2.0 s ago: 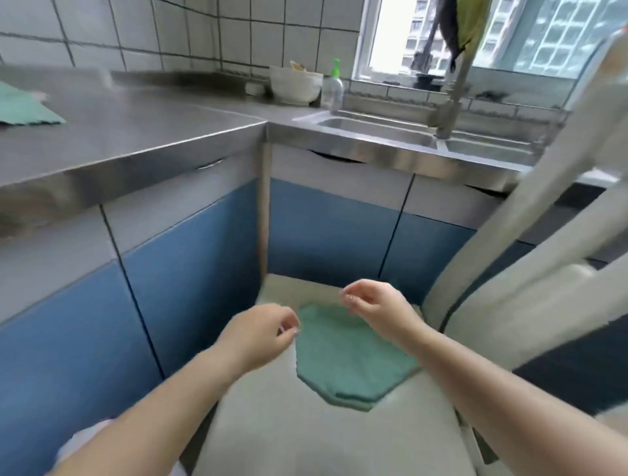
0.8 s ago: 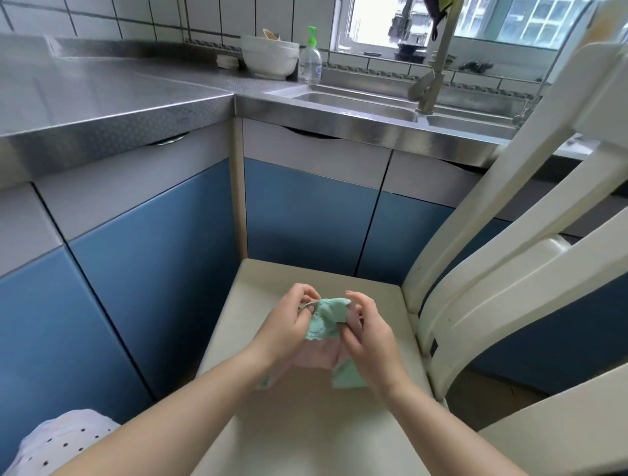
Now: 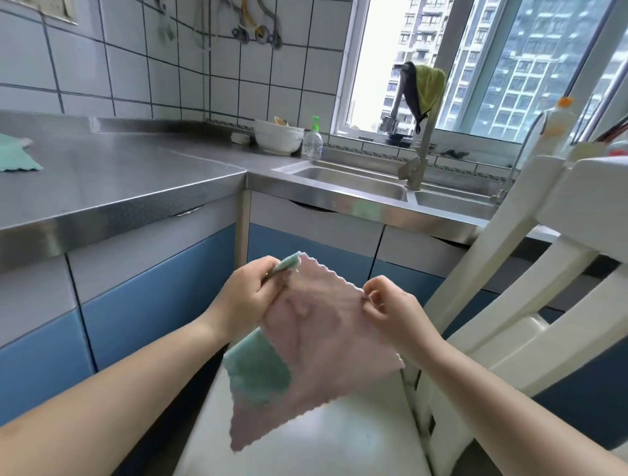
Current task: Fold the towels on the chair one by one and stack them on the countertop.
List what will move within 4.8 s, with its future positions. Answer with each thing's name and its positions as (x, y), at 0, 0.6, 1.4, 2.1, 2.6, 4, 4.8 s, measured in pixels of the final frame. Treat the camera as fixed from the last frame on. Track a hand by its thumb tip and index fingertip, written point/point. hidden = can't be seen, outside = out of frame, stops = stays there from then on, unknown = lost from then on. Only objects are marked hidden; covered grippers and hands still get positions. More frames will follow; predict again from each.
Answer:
pink and green towel: (312, 343) (306, 311) (310, 438) (313, 457) (306, 455) (302, 456) outside
left hand: (290, 269)/(284, 283) (269, 218)/(268, 237) (222, 442)/(224, 459) (247, 397)/(247, 411) (240, 397)/(234, 414) outside outside
right hand: (361, 297)/(361, 298) (383, 297)/(393, 305) outside (380, 423)/(378, 416) (366, 411)/(375, 406) (337, 457)/(325, 450) outside

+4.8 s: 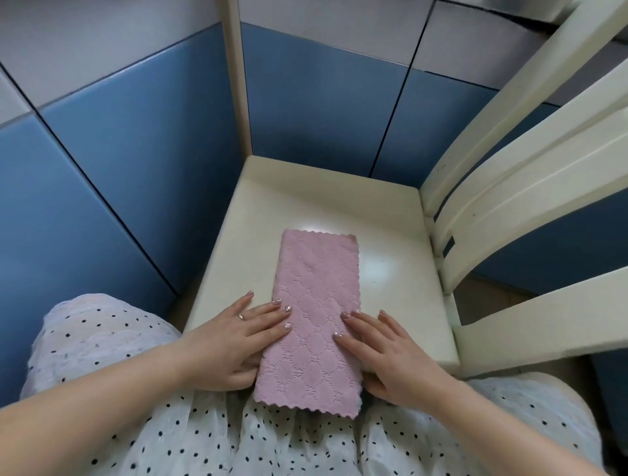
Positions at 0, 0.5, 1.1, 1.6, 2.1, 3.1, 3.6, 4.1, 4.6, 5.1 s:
pink and green towel: (314, 320) (324, 285) (326, 278) (326, 275) (326, 275) (300, 234) outside hidden hidden hidden
left hand: (266, 367)/(289, 323) (289, 277)/(274, 234) (294, 266)/(277, 233) (316, 286)/(315, 274) (307, 274)/(305, 242) (257, 239)/(272, 212) outside unknown
right hand: (364, 381)/(336, 336) (361, 281)/(351, 287) (360, 271)/(359, 282) (328, 269)/(330, 247) (338, 280)/(351, 252) (337, 223)/(331, 210) outside unknown

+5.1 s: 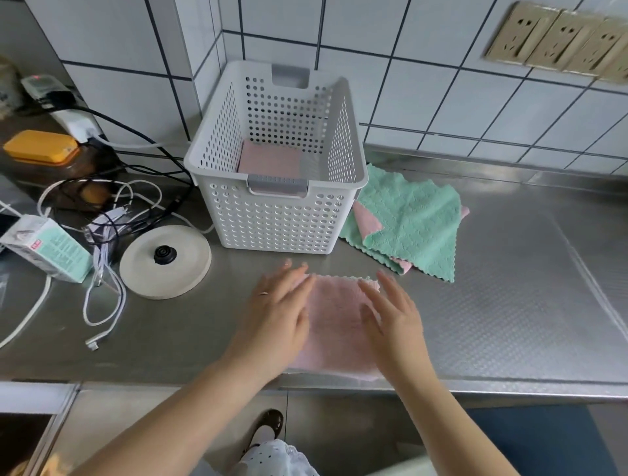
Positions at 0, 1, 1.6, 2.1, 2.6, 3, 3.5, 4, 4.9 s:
pink and green towel: (336, 324) (329, 325) (322, 329) (322, 56) (288, 82) (281, 122) (284, 136) (280, 142) (266, 140)
stack of folded towels: hidden (322, 373) (311, 386) (317, 145) (284, 123) (281, 154) (286, 167) (283, 174) (256, 171)
left hand: (300, 304)/(311, 276) (302, 310)/(289, 306) (277, 313)/(285, 309) (263, 38)/(271, 77) (271, 64)/(267, 86) (265, 111)/(260, 128) (279, 124)/(277, 107) (280, 132)/(273, 119) (393, 100)/(398, 100)
right hand: (366, 307)/(359, 276) (354, 317)/(352, 317) (358, 319)/(337, 325) (376, 39)/(352, 82) (308, 84)/(303, 93) (295, 116)/(295, 136) (289, 134)/(286, 150) (297, 138)/(294, 153) (419, 110)/(410, 107)

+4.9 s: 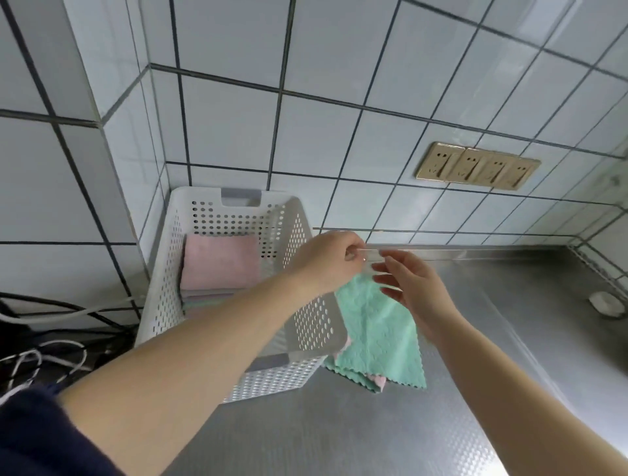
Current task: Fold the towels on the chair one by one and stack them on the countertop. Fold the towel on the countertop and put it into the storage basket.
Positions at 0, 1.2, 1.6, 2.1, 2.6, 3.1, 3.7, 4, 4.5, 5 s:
pink and green towel: (378, 329) (393, 308) (423, 268) (437, 227) (493, 342) outside (457, 409) (450, 403) (462, 412) (471, 420)
left hand: (363, 253)/(364, 247) (366, 377)/(373, 363) (391, 258)/(384, 256) (404, 175)/(396, 172) (462, 321)/(465, 319) outside (410, 397)/(408, 383) (405, 393)/(393, 370) (455, 413)/(442, 383) (501, 468)/(488, 450)
right hand: (387, 260)/(377, 255) (423, 335)/(426, 333) (467, 258)/(462, 255) (500, 175)/(496, 181) (567, 300)/(563, 309) (559, 444)/(557, 453) (489, 363)/(494, 369) (486, 360)/(485, 361) (461, 412)/(443, 391) (481, 393)/(467, 377)

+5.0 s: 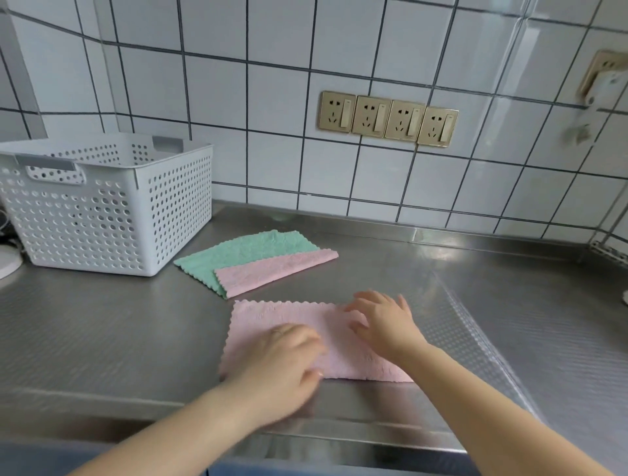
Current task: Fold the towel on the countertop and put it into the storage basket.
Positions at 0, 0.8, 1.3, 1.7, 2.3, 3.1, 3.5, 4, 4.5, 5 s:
pink and green towel: (322, 339) (323, 379) (323, 393) (327, 373) (324, 327) (322, 331) (322, 331) (317, 330) (123, 313) (58, 328)
left hand: (318, 373)/(321, 363) (270, 361)/(278, 359) (251, 429)/(302, 382) (277, 398)/(304, 364) (292, 317)/(284, 269) (313, 325)/(314, 302) (306, 327)/(304, 302) (284, 329)/(289, 311) (83, 311)/(100, 284) (35, 305)/(57, 285)
right hand: (351, 319)/(342, 305) (357, 367)/(362, 366) (387, 463)/(350, 394) (385, 396)/(357, 386) (358, 314)/(361, 310) (324, 326)/(325, 305) (329, 331)/(348, 310) (347, 335)/(344, 320) (163, 314)/(163, 303) (103, 324)/(116, 297)

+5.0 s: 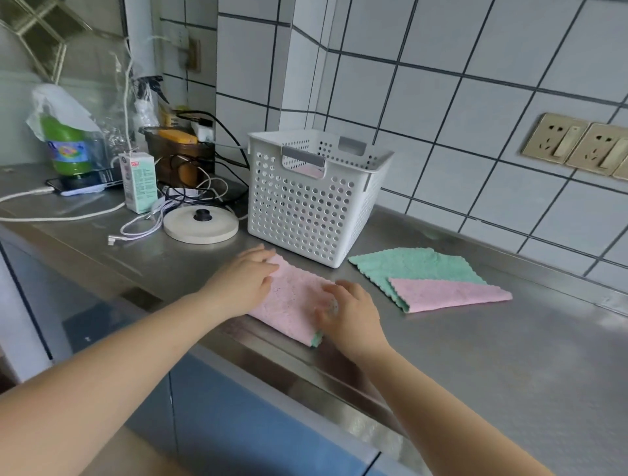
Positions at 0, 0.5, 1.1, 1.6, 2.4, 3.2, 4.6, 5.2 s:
pink and green towel: (427, 280) (427, 280) (434, 272) (430, 273) (540, 290) (547, 241) (502, 384) (491, 379)
left hand: (270, 273)/(280, 258) (303, 294)/(292, 271) (355, 270)/(364, 274) (376, 263)/(380, 260) (463, 198)/(464, 201) (480, 173)/(496, 171) (425, 309)/(428, 288) (427, 304)/(423, 279)
right hand: (318, 306)/(323, 283) (314, 304)/(320, 285) (401, 293)/(382, 286) (477, 283)/(474, 282) outside outside (603, 372)/(607, 385) (591, 361)/(580, 355)

